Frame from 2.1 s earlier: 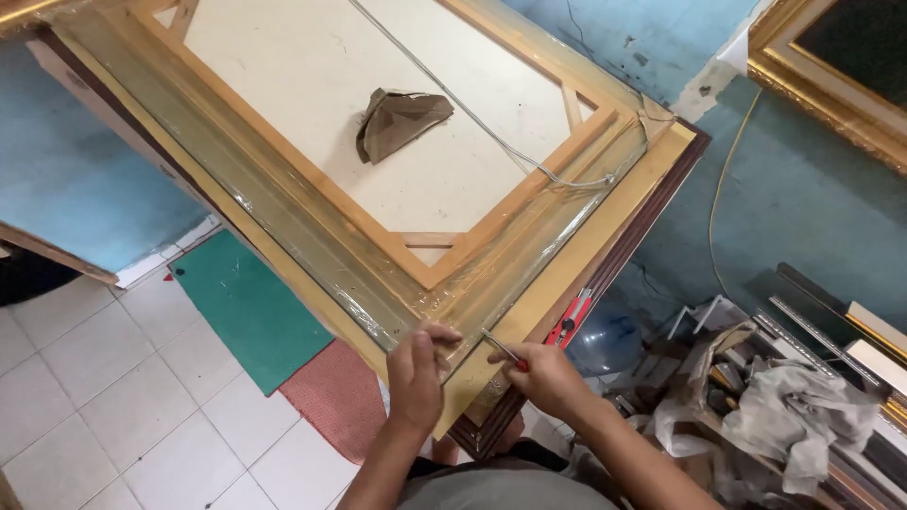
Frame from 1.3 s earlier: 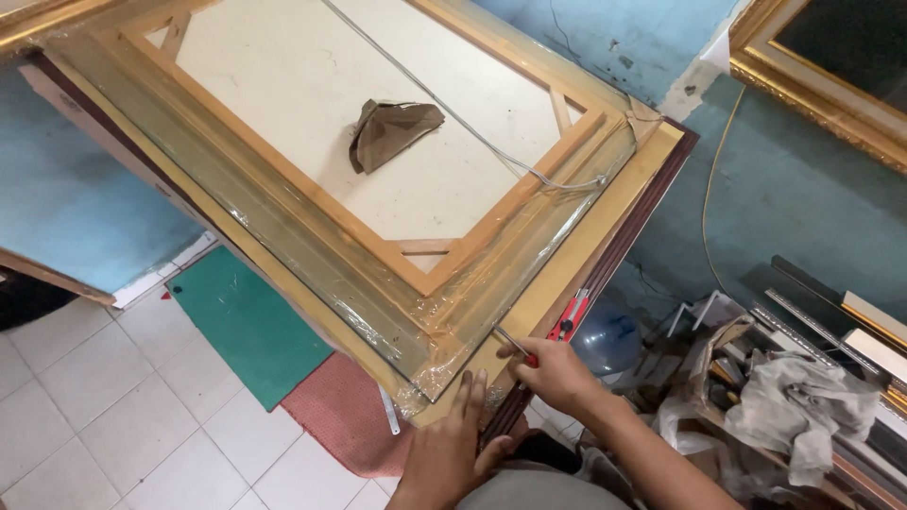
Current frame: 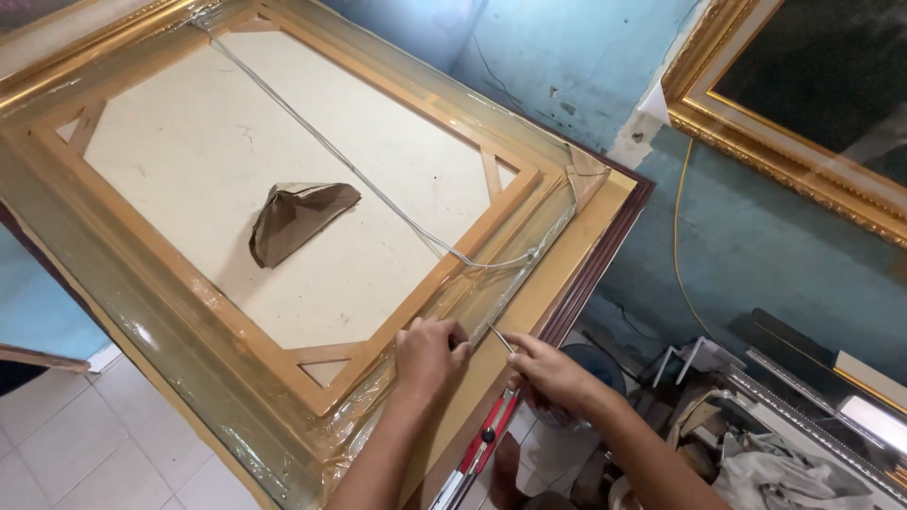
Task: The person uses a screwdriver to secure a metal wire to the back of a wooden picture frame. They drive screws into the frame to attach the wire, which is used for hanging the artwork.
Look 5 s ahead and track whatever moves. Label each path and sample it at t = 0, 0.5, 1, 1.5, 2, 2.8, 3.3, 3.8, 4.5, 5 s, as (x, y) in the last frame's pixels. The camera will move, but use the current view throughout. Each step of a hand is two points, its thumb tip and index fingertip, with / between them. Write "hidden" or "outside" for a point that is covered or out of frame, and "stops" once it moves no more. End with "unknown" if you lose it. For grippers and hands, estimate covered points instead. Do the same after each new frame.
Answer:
red-handled screwdriver: (516, 353) (523, 359) (525, 336) (527, 323) (524, 321) (538, 313) (536, 308) (530, 318) (525, 308) (514, 318)
left hand: (471, 344)/(467, 348) (475, 346)/(470, 345) (494, 324)/(485, 330) (495, 315)/(440, 261) (502, 315)/(442, 263) (505, 313)/(441, 260) (505, 317)/(442, 261) (503, 315)/(443, 259) (497, 325)/(443, 258) (497, 324)/(446, 258)
right hand: (512, 355)/(500, 333) (511, 366)/(510, 347) (518, 352)/(514, 331) (529, 331)/(522, 313) (526, 326)/(517, 310) (542, 314)/(530, 304) (541, 315)/(531, 311) (537, 327)/(527, 315) (526, 302)/(525, 316) (507, 319)/(507, 307)

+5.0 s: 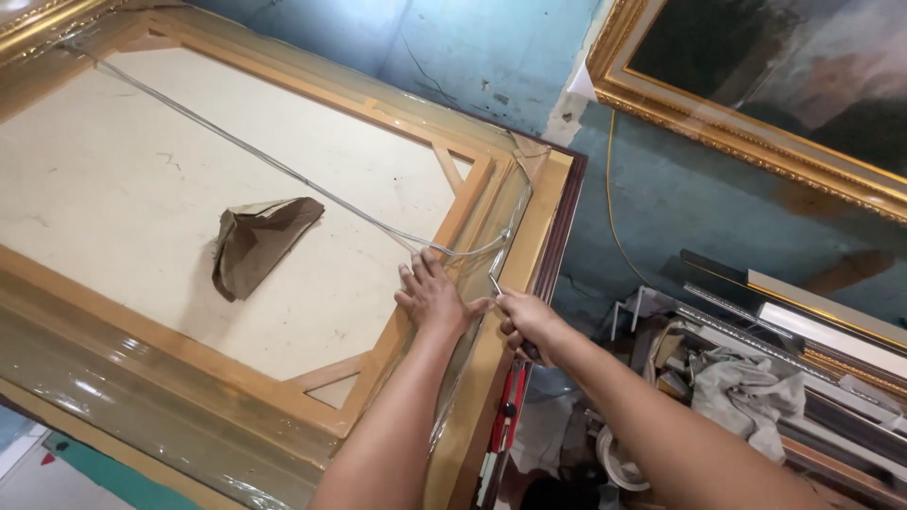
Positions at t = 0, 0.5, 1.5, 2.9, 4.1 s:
red-handled screwdriver: (502, 297) (499, 299) (495, 255) (477, 268) (528, 264)
left hand: (488, 306)/(425, 254) (487, 305)/(422, 253) (502, 301)/(469, 269) (497, 300)/(494, 303) (493, 298)/(492, 293)
right hand: (497, 300)/(492, 289) (496, 305)/(494, 292) (499, 271)/(486, 251) (495, 277)/(483, 261) (526, 288)/(521, 271)

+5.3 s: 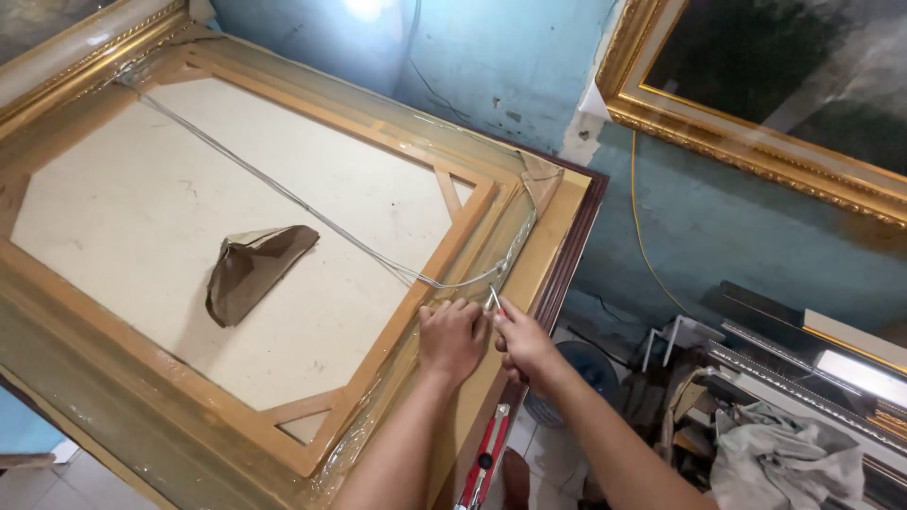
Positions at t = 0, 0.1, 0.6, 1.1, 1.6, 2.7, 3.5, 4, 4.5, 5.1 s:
red-handled screwdriver: (502, 312) (509, 315) (501, 298) (506, 309) (514, 309) (562, 260) (518, 253) (517, 262) (515, 267) (506, 262)
right hand: (494, 315)/(498, 297) (502, 324)/(505, 300) (496, 321)/(499, 291) (496, 314)/(503, 289) (498, 320)/(505, 301) (560, 239)/(556, 263) (505, 274)/(505, 273) (508, 279)/(510, 277) stops

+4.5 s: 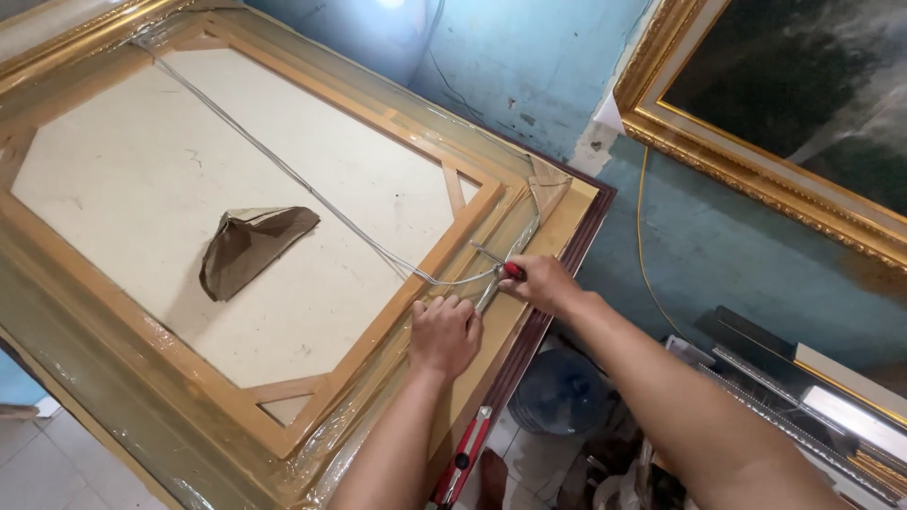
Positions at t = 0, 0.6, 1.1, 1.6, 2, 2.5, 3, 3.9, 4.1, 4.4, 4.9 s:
red-handled screwdriver: (510, 269) (502, 263) (497, 268) (502, 255) (501, 256) (504, 266) (508, 267) (524, 291) (486, 339) (385, 475) outside
left hand: (479, 315)/(469, 325) (479, 316)/(468, 325) (478, 315)/(468, 324) (479, 314)/(468, 324) (477, 315)/(469, 324) (480, 314)/(470, 324) (479, 314)/(469, 324) (482, 329)/(466, 345) (422, 379)/(425, 432) outside outside
right hand: (502, 289)/(509, 283) (500, 283)/(510, 279) (496, 284)/(507, 278) (497, 281)/(503, 269) (505, 273)/(503, 263) (501, 280)/(507, 277) (502, 283)/(512, 281) (500, 306)/(500, 295) (457, 359)/(460, 340) outside/(362, 497) outside

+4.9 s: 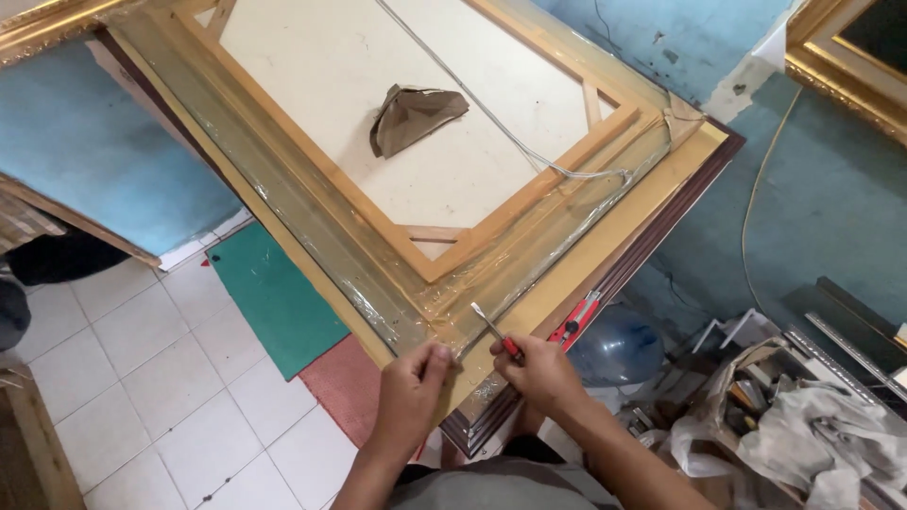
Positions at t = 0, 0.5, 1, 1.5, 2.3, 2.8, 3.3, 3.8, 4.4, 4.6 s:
red-handled screwdriver: (509, 346) (529, 334) (570, 331) (611, 278) (681, 220) (668, 195) (664, 182) (668, 180) (649, 195) (647, 195)
left hand: (447, 347)/(463, 367) (486, 415)/(474, 364) (505, 410)/(491, 366) (557, 305)/(546, 304) (613, 204)/(619, 201) (644, 189)/(636, 168) (655, 180)/(611, 131) (655, 186)/(611, 134) (639, 195)/(609, 136) (644, 193)/(609, 135)
right hand: (500, 359)/(495, 355) (517, 350)/(513, 344) (563, 349)/(553, 346) (600, 284)/(585, 278) (671, 224)/(655, 222) (671, 202)/(656, 190) (669, 192)/(653, 181) (664, 185)/(656, 167) (643, 182)/(643, 174) (639, 189)/(645, 176)

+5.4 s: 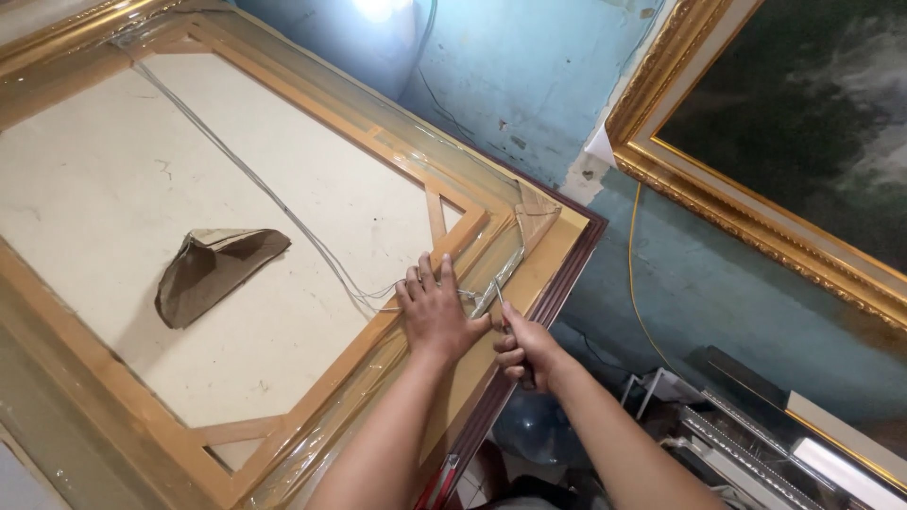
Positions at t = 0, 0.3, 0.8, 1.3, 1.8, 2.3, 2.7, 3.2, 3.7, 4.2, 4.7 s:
red-handled screwdriver: (507, 323) (511, 330) (499, 320) (515, 315) (502, 319) (496, 318) (525, 280) (513, 258) (523, 269) (508, 268) (515, 250)
right hand: (502, 301)/(491, 325) (510, 320)/(494, 332) (484, 313)/(480, 322) (517, 294)/(509, 313) (503, 290)/(494, 325) (486, 295)/(491, 320) (504, 291)/(504, 282) (497, 272)/(499, 271) (504, 292)/(504, 278) (496, 283)/(504, 283) (497, 270)/(499, 265)

